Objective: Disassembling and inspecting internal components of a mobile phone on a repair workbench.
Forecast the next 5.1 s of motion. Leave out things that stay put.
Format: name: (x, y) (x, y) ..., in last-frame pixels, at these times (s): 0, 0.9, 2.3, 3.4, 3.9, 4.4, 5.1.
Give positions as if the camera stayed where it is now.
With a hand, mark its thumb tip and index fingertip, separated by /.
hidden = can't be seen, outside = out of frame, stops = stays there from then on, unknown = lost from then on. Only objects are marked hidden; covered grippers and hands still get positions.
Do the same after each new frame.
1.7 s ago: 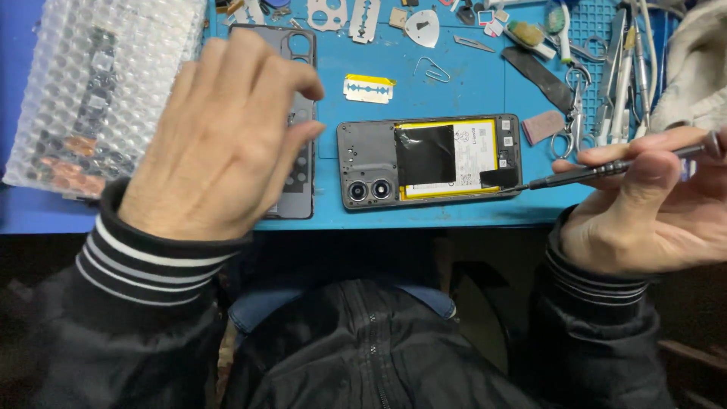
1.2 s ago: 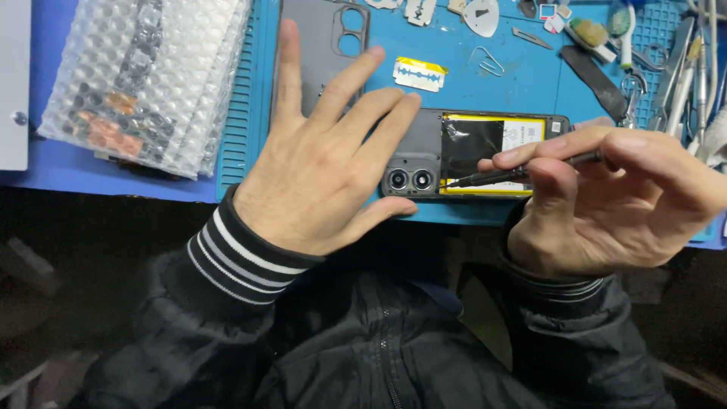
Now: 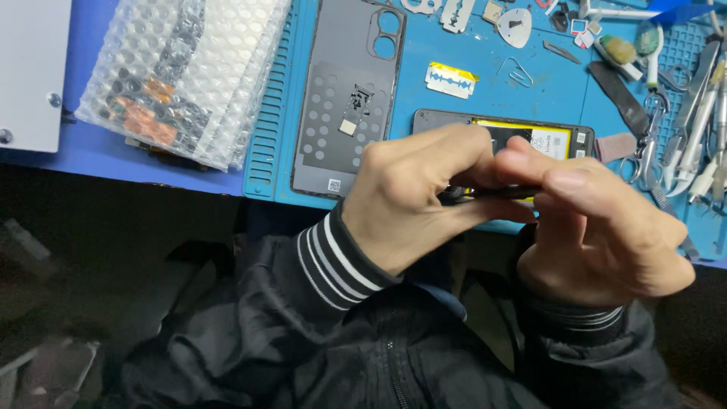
slim black precision screwdriver: (511, 192) (545, 178) (550, 180) (620, 182) (614, 178) (633, 164) (564, 151)
left hand: (521, 207)/(487, 184) (470, 170)/(476, 165) (473, 171)/(473, 166) (486, 176)/(477, 176) (345, 64)/(347, 68) (350, 52)/(366, 18) (439, 205)/(441, 100)
right hand: (531, 179)/(559, 167) (542, 193)/(595, 149) (559, 197)/(598, 150) (666, 165)/(697, 145) (656, 151)/(688, 136) (703, 147)/(701, 130) (596, 139)/(678, 112)

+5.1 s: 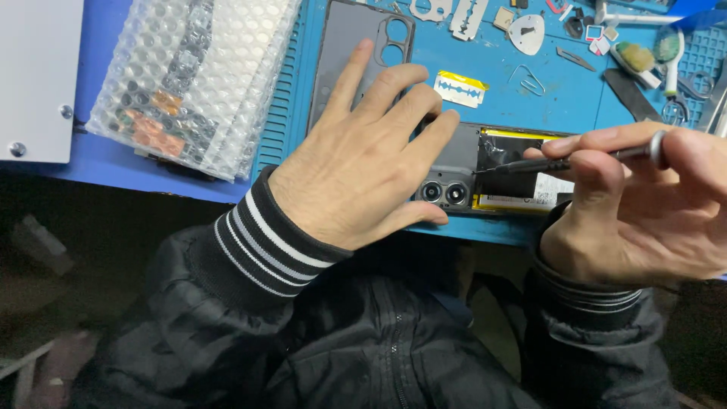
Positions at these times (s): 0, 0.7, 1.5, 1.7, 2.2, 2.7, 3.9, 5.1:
slim black precision screwdriver: (566, 162) (526, 154) (533, 147) (552, 144) (540, 155) (547, 146) (545, 158) (631, 142)
left hand: (442, 214)/(445, 110) (535, 174)/(511, 151) (547, 199)/(507, 120) (461, 151)/(476, 135) (476, 143)/(466, 150) (476, 146)/(468, 146) (473, 135)/(462, 152) (436, 151)/(444, 107)
right hand: (598, 150)/(680, 125) (563, 121)/(624, 125) (534, 122)/(592, 116) (605, 131)/(618, 96) (553, 126)/(613, 121) (568, 138)/(604, 101) (567, 134)/(626, 125) (695, 123)/outside

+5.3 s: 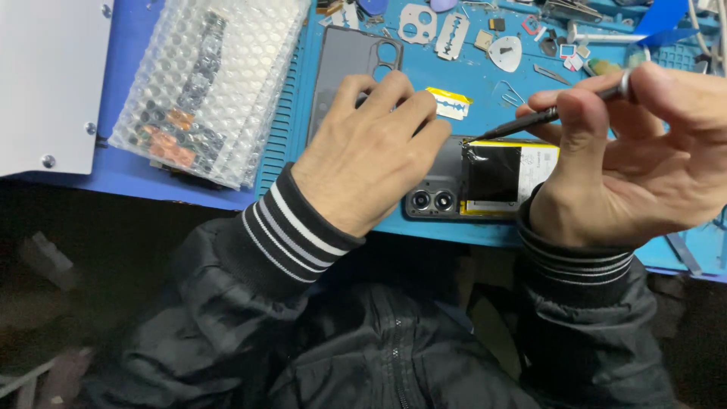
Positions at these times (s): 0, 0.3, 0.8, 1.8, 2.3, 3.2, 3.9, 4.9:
slim black precision screwdriver: (548, 115) (530, 114) (522, 103) (504, 121) (514, 118) (527, 122) (694, 150) (657, 203)
left hand: (419, 133)/(426, 130) (424, 135)/(424, 138) (500, 145)/(519, 86) (501, 161)/(467, 106) (446, 138)/(448, 136) (452, 136)/(446, 138) (469, 126)/(453, 142) (340, 107)/(331, 100)
right hand: (582, 88)/(656, 75) (562, 83)/(635, 70) (525, 115)/(603, 70) (514, 90)/(552, 71) (540, 110)/(558, 64) (558, 103)/(576, 61) outside unknown

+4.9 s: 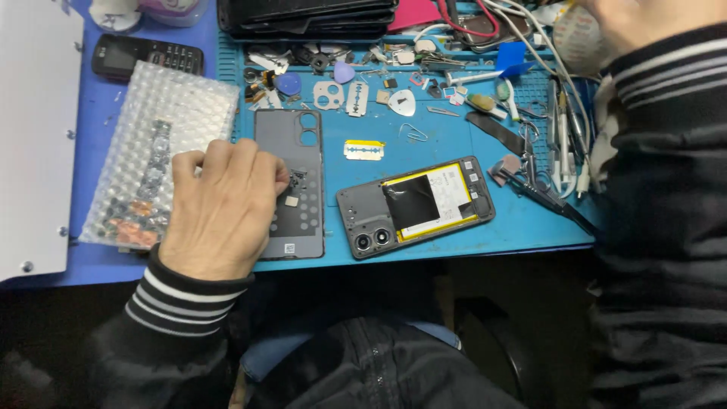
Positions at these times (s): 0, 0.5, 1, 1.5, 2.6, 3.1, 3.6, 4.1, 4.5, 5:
slim black precision screwdriver: (543, 197) (543, 197) (543, 197) hidden hidden hidden hidden hidden (555, 204) (500, 171)
brown-handled screwdriver with gold collar: hidden hidden hidden (440, 195) (440, 197) (436, 199) (473, 185) (439, 156) stops
left hand: (281, 177)/(272, 173) (263, 167)/(277, 157) (303, 178)/(284, 168) (316, 181)/(317, 168) (384, 245)/(373, 194) (382, 248)/(376, 194) (381, 243)/(383, 210) (380, 241)/(381, 214) (381, 246)/(376, 175) (383, 243)/(372, 182)

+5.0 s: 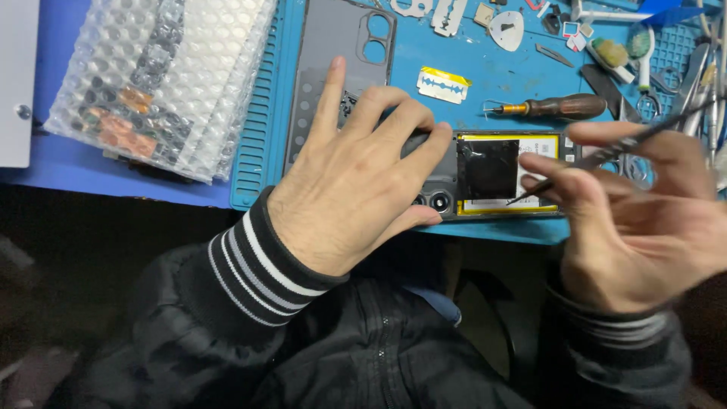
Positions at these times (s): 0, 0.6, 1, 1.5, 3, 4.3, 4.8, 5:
slim black precision screwdriver: (619, 148) (560, 162) (549, 166) (538, 163) (540, 174) (582, 147) (552, 153) (554, 155)
left hand: (433, 214)/(440, 132) (435, 213)/(435, 130) (435, 212)/(436, 129) (458, 174)/(441, 129) (471, 162)/(448, 179) (438, 134)/(423, 158) (443, 140)/(422, 159) (446, 138)/(427, 157)
right hand: (580, 165)/(650, 123) (541, 152)/(657, 137) (531, 163)/(649, 150) (572, 161)/(636, 121) (622, 138)/(629, 60) (615, 129)/(698, 97) (575, 137)/(655, 103) (576, 142)/(653, 103)

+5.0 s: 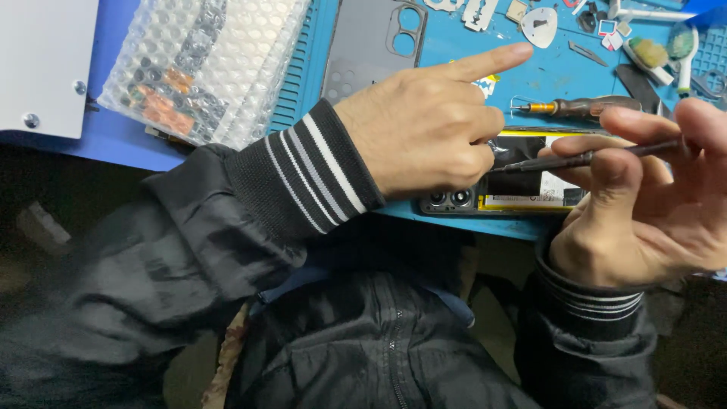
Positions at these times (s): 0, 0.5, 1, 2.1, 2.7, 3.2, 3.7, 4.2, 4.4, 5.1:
slim black precision screwdriver: (588, 158) (576, 156) (564, 142) (565, 128) (620, 155) (585, 161) (582, 162) (554, 150) (559, 151) (554, 138)
left hand: (476, 137)/(455, 156) (506, 160)/(467, 164) (505, 167)/(475, 162) (493, 169)/(465, 170) (445, 143)/(449, 144) (469, 134)/(449, 157) (473, 136)/(463, 155) (505, 148)/(469, 153) (493, 155)/(464, 153) (481, 165)/(456, 165)
right hand: (612, 149)/(698, 112) (601, 143)/(689, 102) (587, 119)/(658, 77) (614, 107)/(661, 56) (686, 140)/(692, 127) (617, 145)/(695, 118) (610, 148)/(682, 122) (584, 127)/(636, 93) (607, 140)/(661, 94) (602, 126)/(651, 75)

